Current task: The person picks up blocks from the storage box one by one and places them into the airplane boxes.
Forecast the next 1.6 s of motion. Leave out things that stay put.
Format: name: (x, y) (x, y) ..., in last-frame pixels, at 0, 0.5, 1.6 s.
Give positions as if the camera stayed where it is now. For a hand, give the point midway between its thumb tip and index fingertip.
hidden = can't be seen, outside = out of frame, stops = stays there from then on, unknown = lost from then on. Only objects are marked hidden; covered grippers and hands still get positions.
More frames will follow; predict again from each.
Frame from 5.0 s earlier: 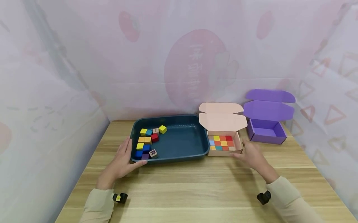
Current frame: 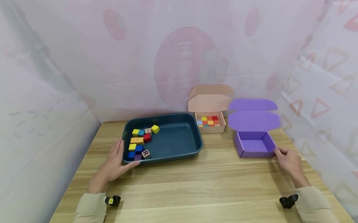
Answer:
purple cardboard box: (255, 135) (237, 138) hidden
right hand: (269, 147) (251, 150) unknown

